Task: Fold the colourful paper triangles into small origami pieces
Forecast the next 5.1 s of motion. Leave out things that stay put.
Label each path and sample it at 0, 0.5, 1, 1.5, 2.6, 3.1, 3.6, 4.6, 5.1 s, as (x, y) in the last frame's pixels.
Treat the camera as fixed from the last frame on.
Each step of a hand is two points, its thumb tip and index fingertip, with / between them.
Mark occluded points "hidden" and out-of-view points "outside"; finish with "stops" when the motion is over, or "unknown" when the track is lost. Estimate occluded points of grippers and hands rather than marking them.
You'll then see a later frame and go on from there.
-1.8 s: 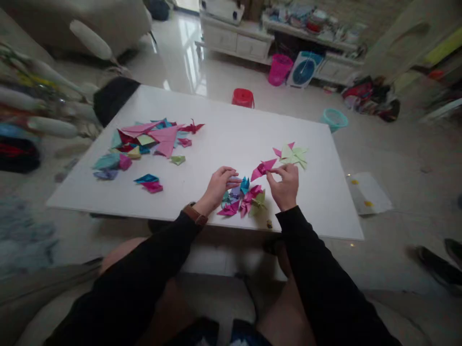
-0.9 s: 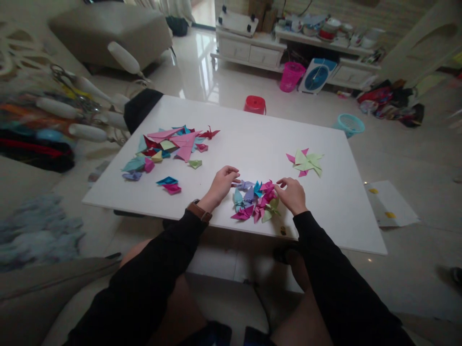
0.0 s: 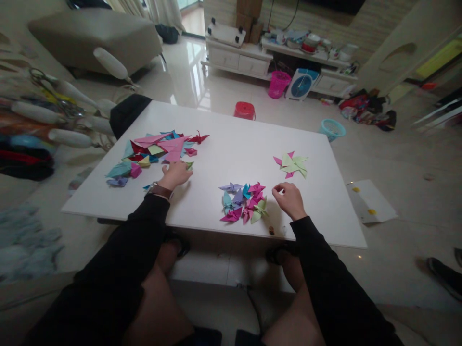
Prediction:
small green origami piece: (189, 165) (248, 187) (261, 193) (259, 195) (300, 204) (298, 208) stops
small magenta origami piece: (160, 194) (160, 194) (160, 194) (160, 194) (160, 194) (162, 196) (163, 197) (252, 200) (251, 195)
left hand: (193, 173)/(192, 172) (244, 196)/(248, 195) (258, 204)/(265, 205) (257, 200)/(261, 202) (237, 205)/(240, 202) unknown
right hand: (274, 190)/(274, 193) (273, 192)/(272, 194) (265, 197)/(262, 194) (262, 192)/(260, 194) (302, 201)/(305, 201) (293, 190)/(293, 188) (282, 188)/(281, 188) (251, 206)/(248, 204) (253, 203)/(252, 205)

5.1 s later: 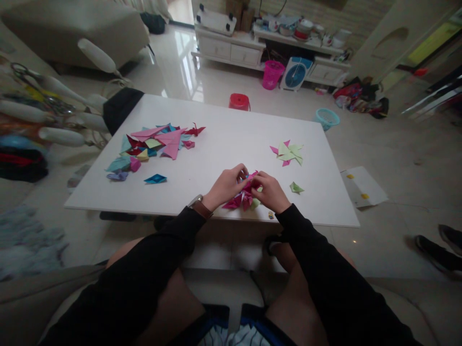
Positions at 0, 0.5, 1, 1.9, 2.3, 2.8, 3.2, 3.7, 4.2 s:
small magenta origami piece: (250, 180) (249, 180) (285, 184) (300, 191) hidden hidden hidden hidden (306, 194)
small blue origami piece: (155, 179) (155, 179) (155, 179) (155, 179) (169, 178) (179, 177) (188, 182) (205, 179) (247, 187)
left hand: (248, 180)/(247, 178) (248, 182)/(248, 179) (243, 177)/(246, 177) (228, 173)/(230, 172) unknown
right hand: (252, 188)/(251, 190) (250, 186)/(249, 187) (285, 186)/(287, 188) (302, 190)/(306, 188) (296, 188)/(296, 187) (288, 187)/(288, 187) (286, 187)/(286, 188) (280, 188)/(279, 189) (254, 193)/(251, 190)

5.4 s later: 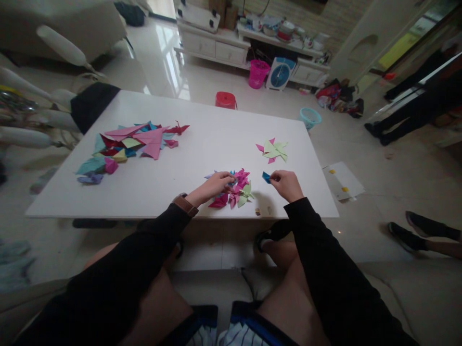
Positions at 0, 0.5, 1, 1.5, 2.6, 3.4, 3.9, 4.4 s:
small blue origami piece: (267, 178) (281, 185) (281, 189) stops
pink origami piece: (110, 166) (110, 166) (110, 166) (109, 163) hidden (231, 167) (245, 169) (249, 167)
left hand: (235, 180)/(237, 182) (222, 179)/(225, 180) (151, 162)/(140, 159) (129, 166)/(117, 164) unknown
right hand: (270, 180)/(268, 182) (285, 186)/(283, 187) (279, 181)/(280, 181) (274, 181)/(275, 181) (273, 182)/(273, 183) (251, 173)/(249, 170) (251, 176)/(249, 175) (256, 173)/(253, 174)

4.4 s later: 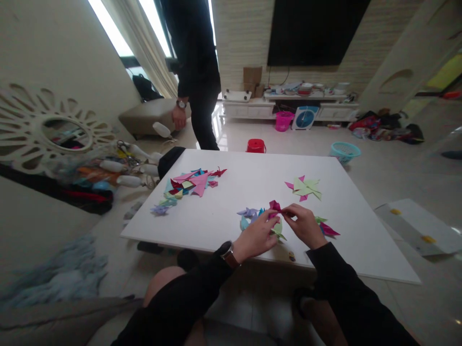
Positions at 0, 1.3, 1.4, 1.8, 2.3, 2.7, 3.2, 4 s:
pink origami piece: (275, 207) (327, 225) stops
pale teal paper crane: (169, 202) (169, 202) (169, 202) (183, 197) (201, 190) (272, 206) (278, 203) (275, 204)
left hand: (274, 233)/(283, 217) (199, 202)/(196, 198) (189, 202)/(184, 199) (180, 204)/(175, 204) (204, 196)/(203, 195) (267, 215)/(265, 213) (268, 204)/(272, 203) (270, 206)/(273, 205)
right hand: (283, 211)/(280, 212) (331, 227)/(334, 226) (331, 227)/(334, 227) (329, 222)/(333, 222) (315, 209)/(314, 209) (288, 213)/(280, 200) (283, 207)/(280, 207) (280, 208)/(278, 209)

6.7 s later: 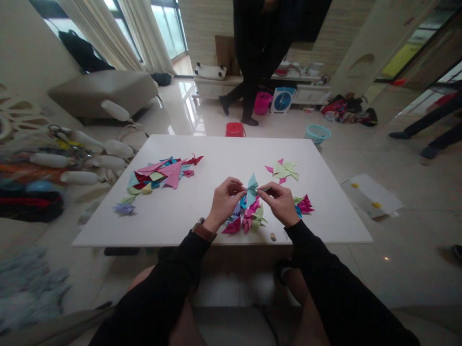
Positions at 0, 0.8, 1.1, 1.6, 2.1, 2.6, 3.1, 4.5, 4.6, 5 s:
pale teal paper crane: (252, 189) (271, 201) (263, 199) (263, 198) (262, 198) (262, 198) (262, 198) (262, 198) (262, 198) hidden
lavender paper crane: (124, 209) (124, 209) (124, 209) (124, 209) (124, 209) (124, 209) (124, 208) (266, 182) (266, 183) (251, 189)
left hand: (248, 192)/(242, 186) (240, 191)/(236, 185) (237, 194)/(234, 187) (231, 194)/(228, 187) (220, 195)/(220, 188) (163, 207)/(151, 205) (160, 205)/(146, 205) (252, 215)/(262, 204) (249, 204)/(252, 198) (252, 198)/(250, 198)
right hand: (257, 191)/(258, 192) (274, 200)/(274, 202) (269, 199)/(266, 199) (268, 200)/(265, 200) (268, 198)/(266, 188) (269, 196)/(267, 188) (268, 195)/(266, 189) (267, 179)/(267, 181) (265, 180)/(267, 181) (252, 189)/(252, 188)

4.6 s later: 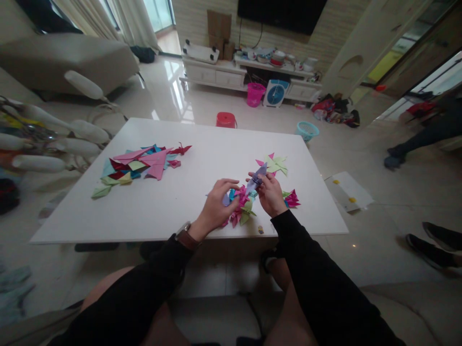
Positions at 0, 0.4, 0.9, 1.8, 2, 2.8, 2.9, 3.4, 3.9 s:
lavender paper crane: (258, 177) (242, 183) stops
left hand: (239, 198)/(242, 192) (242, 192)/(240, 191) (243, 194)/(239, 196) (243, 196)/(240, 196) (242, 196)/(238, 197) (242, 192)/(238, 193) (242, 192)/(237, 193) (242, 192)/(236, 193) (237, 187)/(234, 189)
right hand: (257, 174)/(258, 175) (243, 183)/(243, 182) (244, 182)/(244, 188) (244, 183)/(245, 188) (244, 183)/(244, 188) (243, 184)/(242, 187) (242, 185)/(241, 187) (242, 185)/(241, 186) (248, 181)/(249, 183)

